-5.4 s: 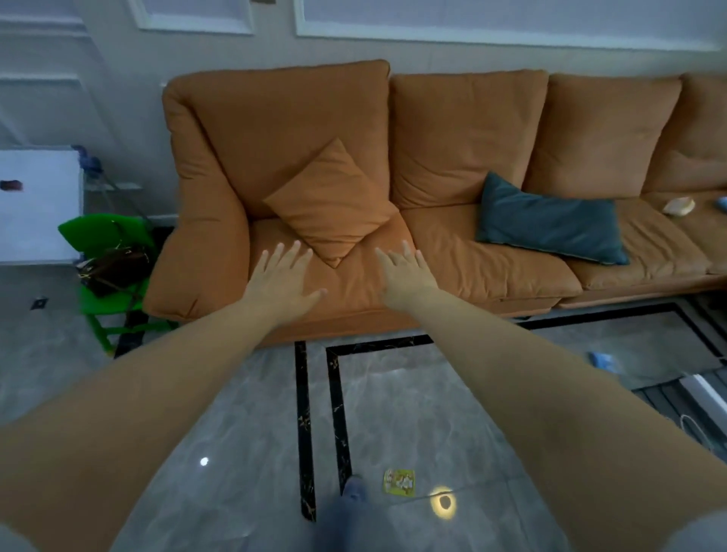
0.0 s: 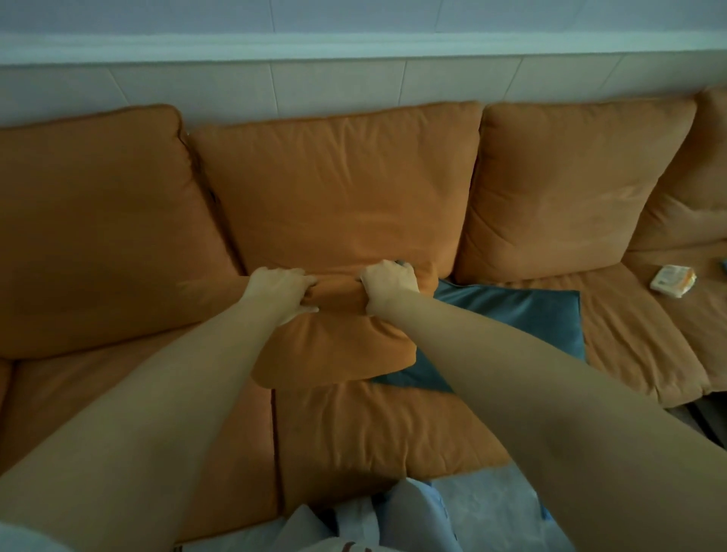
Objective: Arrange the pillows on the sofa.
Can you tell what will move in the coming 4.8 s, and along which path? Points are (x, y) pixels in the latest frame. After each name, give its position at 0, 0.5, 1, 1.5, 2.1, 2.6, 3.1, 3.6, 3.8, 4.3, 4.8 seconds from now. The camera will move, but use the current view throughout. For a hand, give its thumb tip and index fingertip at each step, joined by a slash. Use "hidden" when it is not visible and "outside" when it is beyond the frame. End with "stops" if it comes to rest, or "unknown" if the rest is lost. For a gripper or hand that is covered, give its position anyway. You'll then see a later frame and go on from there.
orange square pillow: hidden (352, 305) (342, 307) (342, 296) (335, 290) (327, 285) stops

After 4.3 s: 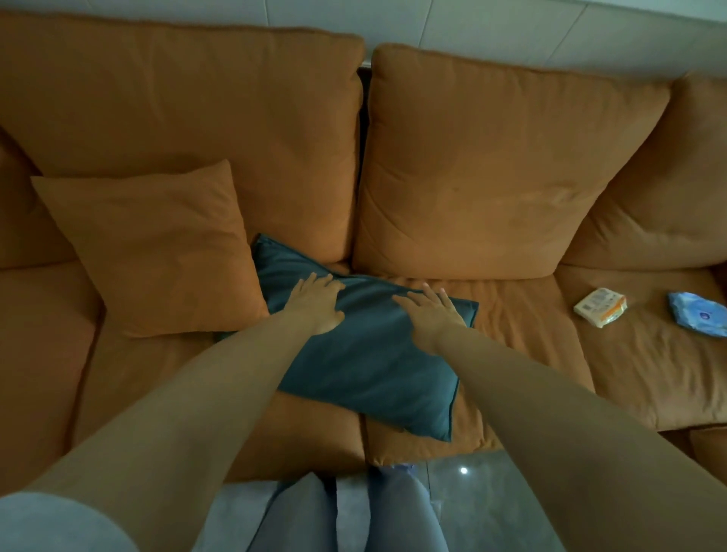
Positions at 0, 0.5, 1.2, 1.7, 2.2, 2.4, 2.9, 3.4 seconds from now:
teal rectangular pillow: (354, 341) (354, 341) (354, 341) (364, 339) (451, 302) (458, 282) (454, 284) (460, 257)
left hand: (341, 312)/(341, 279) (358, 307)/(353, 284) (332, 326)/(327, 302) (353, 285)/(363, 273) (451, 255)/(450, 252) (461, 239)/(462, 234) (451, 244)/(450, 228) (463, 238)/(472, 223)
right hand: (421, 327)/(396, 289) (417, 315)/(404, 296) (375, 308)/(381, 277) (390, 308)/(382, 300) (489, 275)/(485, 266) (500, 255)/(497, 243) (499, 242)/(490, 234) (527, 209)/(514, 207)

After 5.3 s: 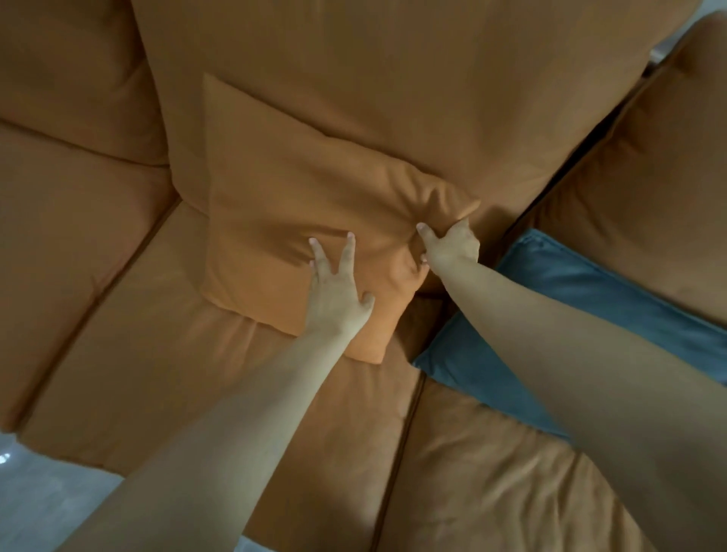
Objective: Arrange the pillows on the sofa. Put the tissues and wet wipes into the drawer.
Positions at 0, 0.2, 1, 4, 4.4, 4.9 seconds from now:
orange square pillow: hidden (321, 222) (377, 263) hidden hidden hidden

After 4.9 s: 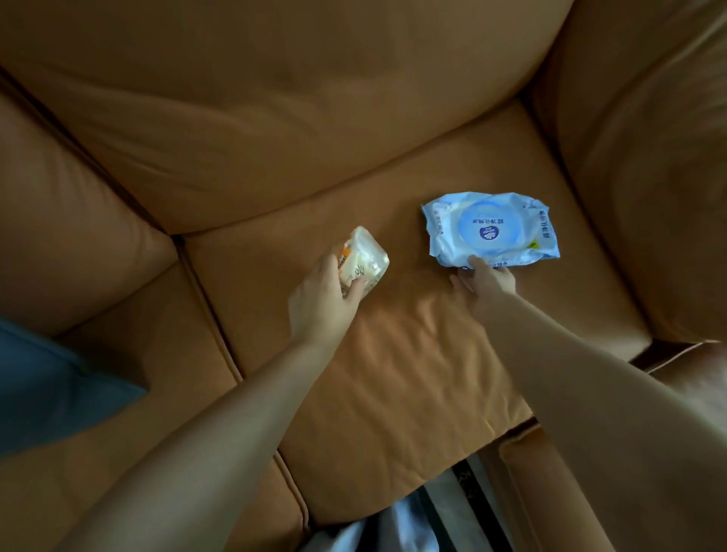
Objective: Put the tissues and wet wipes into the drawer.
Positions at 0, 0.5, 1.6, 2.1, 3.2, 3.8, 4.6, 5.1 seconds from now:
cream and orange tissue pack: (359, 263) (370, 312) outside outside hidden hidden hidden hidden
blue wet wipes pack: (491, 230) (493, 310) outside outside hidden hidden hidden hidden
left hand: (359, 273)/(338, 249) (377, 275)/(363, 272) outside outside unknown
right hand: (467, 258)/(472, 256) (490, 351)/(491, 328) outside outside unknown

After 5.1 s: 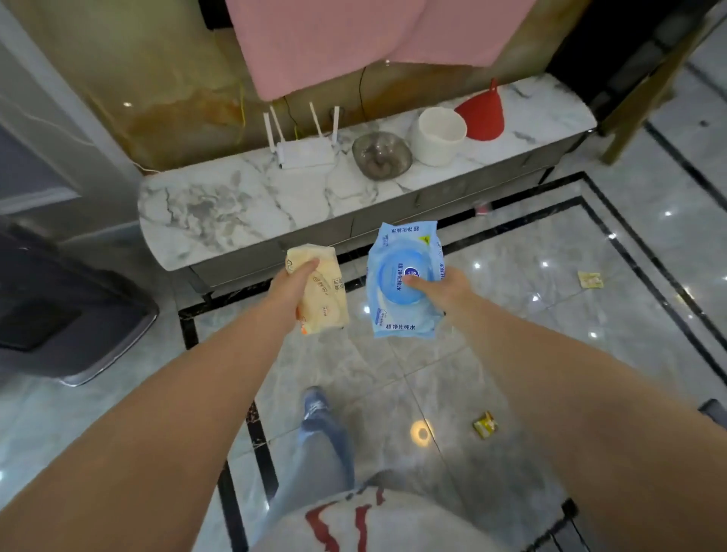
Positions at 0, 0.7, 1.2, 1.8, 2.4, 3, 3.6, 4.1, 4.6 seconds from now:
cream and orange tissue pack: (318, 288) (401, 203) (425, 178) (428, 166) (423, 185) (406, 225) (406, 226) (404, 221) (393, 234)
blue wet wipes pack: (406, 279) (478, 181) (488, 155) (491, 127) (456, 194) (423, 212) (423, 232) (460, 221) (433, 210)
gray-fronted wooden drawer: (407, 206) (407, 206) (407, 206) (407, 206) (407, 206) (419, 198) (419, 210) (429, 207) (429, 207)
left hand: (319, 260)/(313, 262) (411, 173)/(394, 189) (430, 150)/(415, 164) (427, 139)/(415, 156) (418, 173)/(413, 177) (402, 214)/(397, 219) (399, 216)/(397, 220) (399, 217)/(391, 226) (392, 240)/(382, 246)
right hand: (401, 274)/(414, 276) (479, 181)/(486, 184) (489, 153)/(493, 159) (501, 132)/(504, 126) (465, 191)/(462, 190) (434, 209)/(432, 207) (433, 227)/(430, 226) (460, 222)/(464, 221) (442, 202)/(437, 202)

